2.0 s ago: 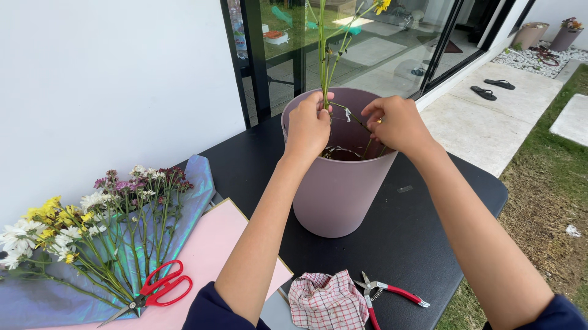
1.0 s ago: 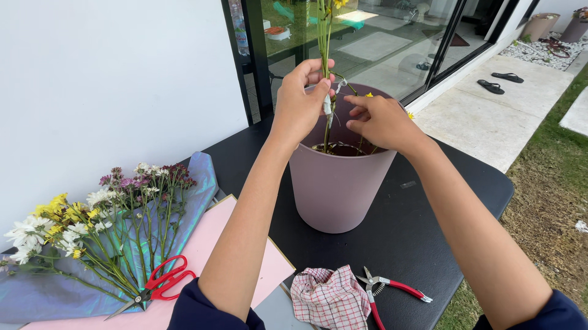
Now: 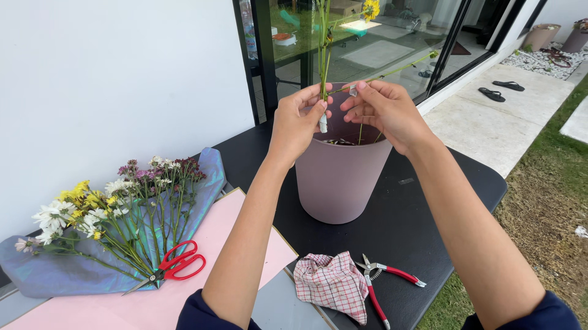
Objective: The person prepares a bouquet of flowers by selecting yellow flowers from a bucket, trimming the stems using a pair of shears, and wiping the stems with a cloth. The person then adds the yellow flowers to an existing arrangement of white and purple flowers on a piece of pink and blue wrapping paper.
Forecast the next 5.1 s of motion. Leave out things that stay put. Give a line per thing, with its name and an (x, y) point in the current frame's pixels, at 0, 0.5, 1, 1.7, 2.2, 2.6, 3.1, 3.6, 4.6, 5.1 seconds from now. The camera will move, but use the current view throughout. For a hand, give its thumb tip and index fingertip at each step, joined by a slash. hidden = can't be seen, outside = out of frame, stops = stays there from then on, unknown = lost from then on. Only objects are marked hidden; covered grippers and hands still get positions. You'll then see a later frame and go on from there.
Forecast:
bunch of small yellow flowers: (324, 57) (314, 114) (381, 171) outside outside outside outside outside (492, 328) outside
red-handled pruning shears: (378, 276) (378, 276) (378, 276) (378, 276) (378, 276) (378, 276) (378, 276) (378, 276) (378, 276) (385, 286)
left hand: (325, 102)/(329, 84) (321, 174)/(319, 145) (381, 236)/(378, 210) outside outside outside outside outside outside outside
right hand: (359, 83)/(345, 91) (346, 152)/(336, 156) (401, 217)/(391, 216) outside outside outside outside outside outside/(435, 301) (392, 328)/(402, 282)

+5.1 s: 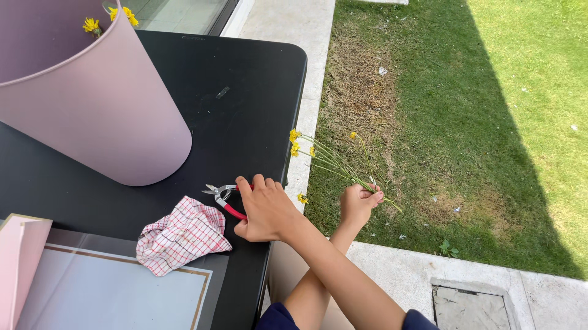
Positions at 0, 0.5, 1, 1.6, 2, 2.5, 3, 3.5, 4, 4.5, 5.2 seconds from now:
bunch of small yellow flowers: (340, 168) (357, 150) (369, 135) (351, 137) (355, 144) (360, 151) (353, 154) (357, 152) (359, 154) (356, 147) (354, 146)
red-handled pruning shears: (231, 196) (413, 206) (399, 202) (385, 197) (385, 200) stops
left hand: (381, 193)/(377, 188) (380, 190)/(384, 192) (382, 178)/(388, 181) (373, 172)/(372, 164) (373, 177)/(374, 176) (378, 184)/(379, 181) (369, 181)/(368, 178) (375, 183)/(375, 178) (377, 184)/(376, 179) (381, 185)/(377, 178) (382, 188)/(378, 180)
right hand: (244, 227)/(240, 183) (437, 237)/(404, 208) (417, 231)/(389, 205) (400, 228)/(374, 204) (398, 231)/(370, 208) (389, 227)/(371, 210) (396, 224)/(373, 212) (388, 230)/(381, 198) (374, 235)/(397, 196) (370, 232)/(405, 198) (379, 230)/(400, 200)

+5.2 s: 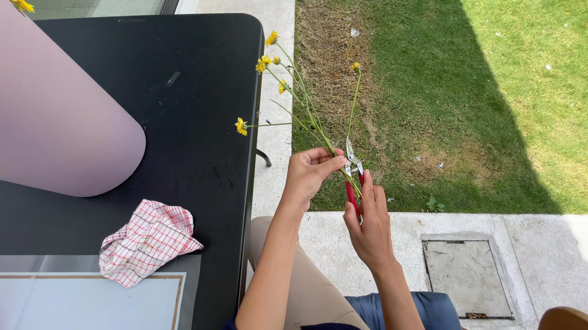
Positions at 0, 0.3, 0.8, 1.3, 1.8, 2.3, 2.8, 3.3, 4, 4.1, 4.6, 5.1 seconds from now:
bunch of small yellow flowers: (312, 119) (309, 119) (274, 123) (133, 168) (163, 169) (262, 123) (274, 118) (283, 119) (266, 117) (267, 115) (310, 109) (286, 113)
red-handled pruning shears: (355, 174) (372, 166) (306, 161) (216, 172) (204, 195) stops
left hand: (347, 161)/(343, 152) (343, 161)/(340, 153) (309, 155)/(309, 149) (169, 207)/(168, 197) (197, 205)/(198, 197) (296, 182)/(294, 171) (305, 180)/(302, 168) (315, 180)/(312, 169) (303, 165)/(300, 154) (300, 160)/(295, 148) (309, 171)/(309, 158) (299, 142)/(302, 148)
right hand: (351, 204)/(367, 170) (366, 191)/(382, 163) (309, 207)/(322, 148) (211, 210)/(235, 166) (224, 194)/(221, 173) (317, 162)/(325, 157) (322, 157)/(316, 157) (340, 153)/(334, 156) (348, 148)/(337, 147) (331, 153)/(327, 150) (309, 153)/(308, 146) (304, 154)/(300, 149)

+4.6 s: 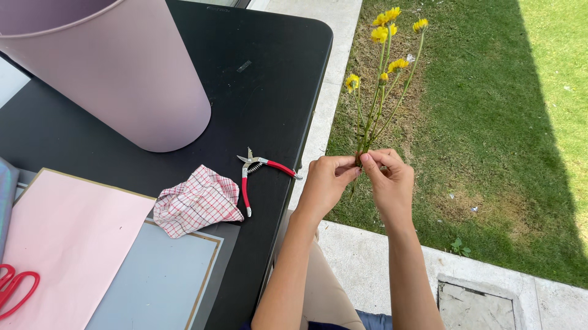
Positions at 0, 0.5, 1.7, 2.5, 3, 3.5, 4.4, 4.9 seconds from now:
bunch of small yellow flowers: (373, 115) (349, 114) (74, 125) (77, 151) (87, 148) (71, 156) (173, 114) (135, 143)
red and white checked cloth: (198, 202) (198, 202) (170, 185) (181, 209) (202, 215) (248, 173) (219, 142) (198, 162)
left hand: (359, 172)/(360, 160) (354, 143)/(355, 150) (128, 164)/(124, 155) (117, 198)/(120, 186) (110, 187)/(131, 179) (112, 172)/(136, 173) (149, 195)/(161, 194) (100, 196)/(118, 194)
right hand: (362, 155)/(363, 149) (357, 155)/(354, 149) (119, 191)/(119, 175) (148, 207)/(133, 219) (173, 221)/(160, 219) (239, 159)/(217, 154) (195, 134)/(178, 134) (156, 162)/(145, 162)

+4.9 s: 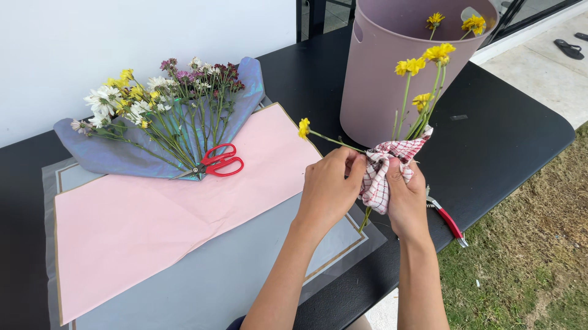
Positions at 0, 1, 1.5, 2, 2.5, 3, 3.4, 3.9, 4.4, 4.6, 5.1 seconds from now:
bunch of small yellow flowers: (402, 138) (379, 137) (350, 143) (373, 157) (368, 155) (381, 131) (387, 121) (374, 131) (380, 123) (354, 108) (254, 115)
red and white checked cloth: (388, 171) (376, 179) (389, 185) (405, 175) (437, 168) (384, 204) (381, 202) (403, 228) (386, 211) (386, 204) (382, 192)
left hand: (367, 159)/(363, 163) (378, 145)/(386, 149) (348, 126)/(365, 134) (383, 153)/(390, 155) (389, 161)/(390, 162) (399, 138)/(399, 133) (388, 134)/(393, 122) (380, 135)/(393, 120) (386, 143)/(401, 119) (356, 120)/(372, 103) (262, 126)/(268, 106)
right hand: (396, 158)/(383, 151) (383, 166)/(371, 158) (422, 178)/(395, 169) (434, 160)/(404, 163) (486, 151)/(452, 141) (397, 191)/(385, 185) (387, 185)/(377, 180) (416, 220)/(403, 206) (388, 202)/(382, 195) (373, 208)/(395, 208) (276, 184)/(274, 173)

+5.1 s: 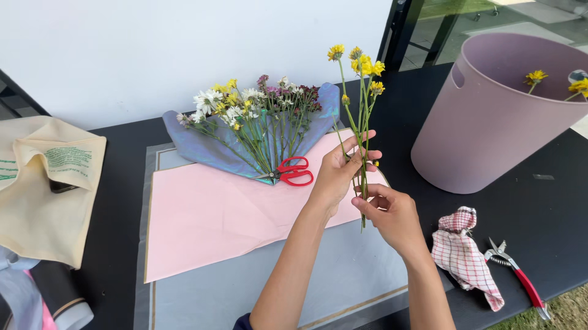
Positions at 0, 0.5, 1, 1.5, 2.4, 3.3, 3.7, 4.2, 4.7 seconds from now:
bunch of small yellow flowers: (362, 138) (265, 135) (264, 115) (261, 129) stops
sprig with two yellow flowers: (555, 89) (555, 89) (555, 89) (555, 89) (555, 89) (555, 89) (555, 89) (564, 91) (580, 28)
left hand: (365, 149)/(371, 132) (262, 145)/(254, 132) (262, 148)/(261, 138) (258, 156)/(250, 141) (263, 163)/(239, 137) (469, 113)/(483, 106) (533, 57)/(542, 59) (493, 88)/(491, 87) (524, 76)/(520, 74)
right hand: (358, 204)/(357, 193) (267, 182)/(267, 186) (266, 142)/(267, 147) (267, 155)/(273, 141) (272, 156)/(278, 160) (498, 115)/(489, 112) (543, 66)/(536, 68) (532, 135)/(522, 125) (548, 46)/(553, 46)

